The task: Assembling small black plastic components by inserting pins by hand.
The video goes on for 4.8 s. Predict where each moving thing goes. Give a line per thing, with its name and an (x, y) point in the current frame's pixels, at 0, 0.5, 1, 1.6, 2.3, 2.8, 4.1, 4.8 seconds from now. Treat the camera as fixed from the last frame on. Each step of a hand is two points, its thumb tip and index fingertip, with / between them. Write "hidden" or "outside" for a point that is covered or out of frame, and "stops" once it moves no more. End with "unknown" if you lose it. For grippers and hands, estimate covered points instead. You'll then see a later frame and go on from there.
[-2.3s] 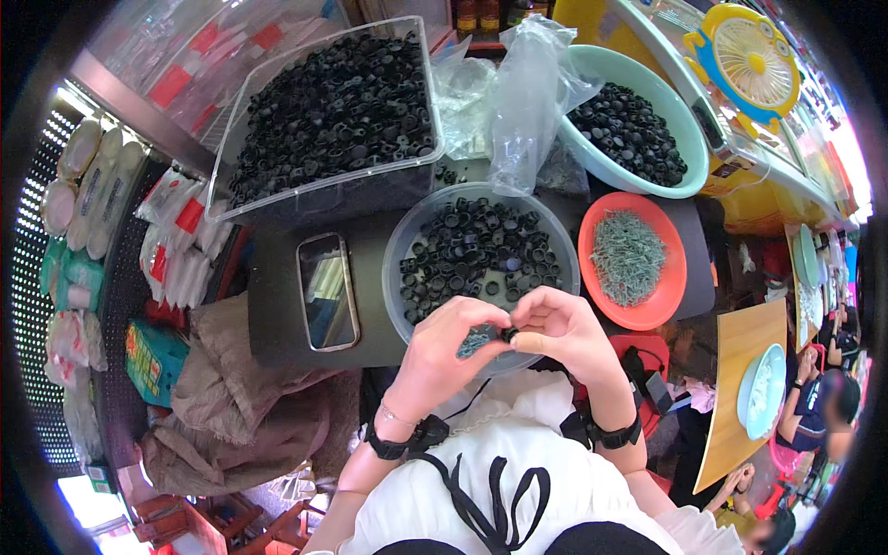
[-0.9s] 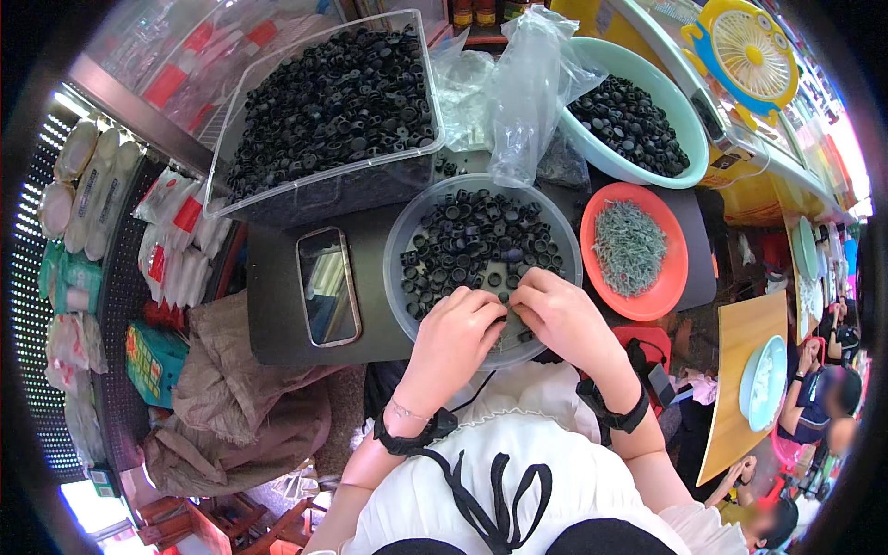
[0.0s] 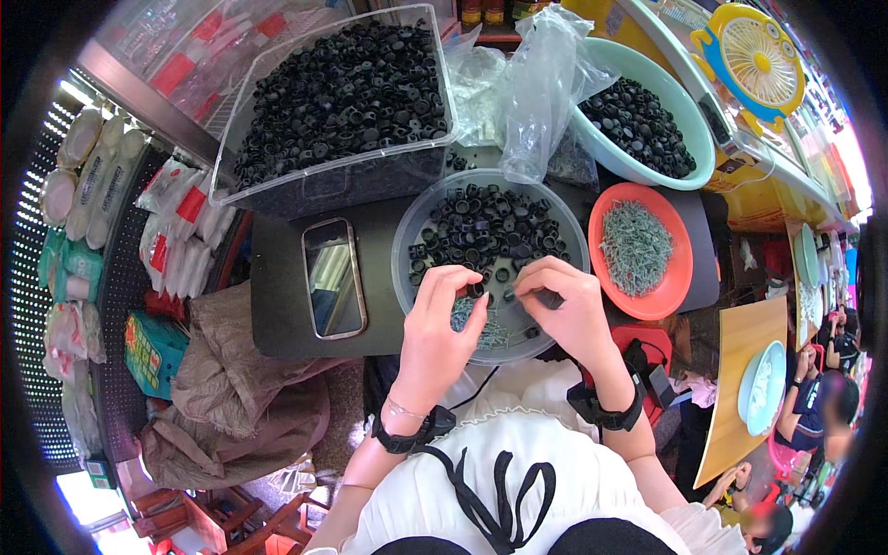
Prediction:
small black plastic cap: (476, 290) (483, 298) (512, 299) (503, 302) (506, 304) (503, 323) (593, 288) (611, 291)
left hand: (482, 300)/(476, 276) (494, 305)/(482, 283) (510, 315)/(508, 291) (501, 316)/(498, 293) (501, 317)/(499, 302) (503, 330)/(504, 315) (578, 304)/(586, 267) (591, 306)/(609, 271)
right hand: (527, 298)/(522, 292) (525, 301)/(522, 292) (528, 302)/(525, 284) (518, 309)/(527, 286) (514, 320)/(524, 298) (519, 336)/(527, 311) (609, 303)/(623, 285) (617, 303)/(631, 287)

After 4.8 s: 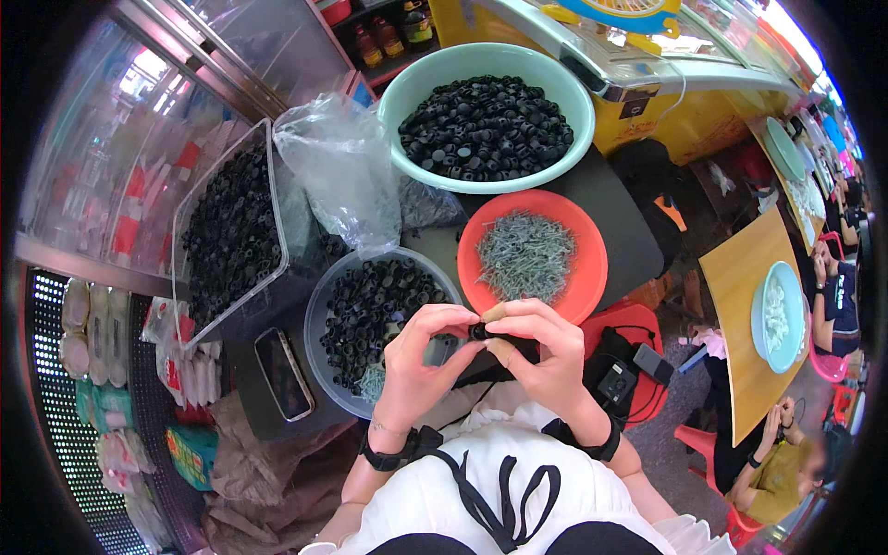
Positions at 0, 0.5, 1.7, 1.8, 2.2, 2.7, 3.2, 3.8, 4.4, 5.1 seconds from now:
small black plastic cap: (479, 332) (434, 357) (353, 369) (352, 368) (362, 371) hidden hidden hidden hidden hidden
left hand: (474, 347)/(467, 315) (438, 369)/(419, 347) (357, 380)/(330, 352) (357, 380)/(330, 352) (365, 379)/(339, 353) (394, 382)/(370, 345) (380, 372)/(367, 346) (385, 364)/(376, 343) (389, 379)/(370, 356) (392, 377)/(367, 354)
right hand: (490, 341)/(490, 326) (455, 367)/(443, 350) (363, 363)/(364, 355) (363, 363)/(364, 356) (370, 366)/(382, 354) (467, 275)/(466, 250) (442, 322)/(430, 307) (421, 362)/(410, 353) (400, 358)/(394, 345) (398, 375)/(385, 363)

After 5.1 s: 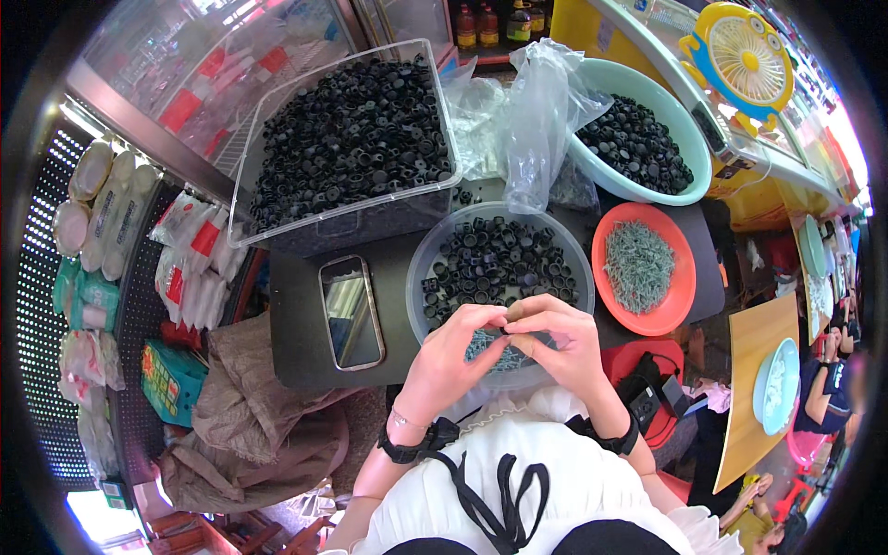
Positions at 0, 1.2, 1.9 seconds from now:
small black plastic cap: (498, 332) (517, 317) (517, 324)
right hand: (514, 341)/(510, 324) (535, 327)/(538, 311) (530, 336)/(532, 317)

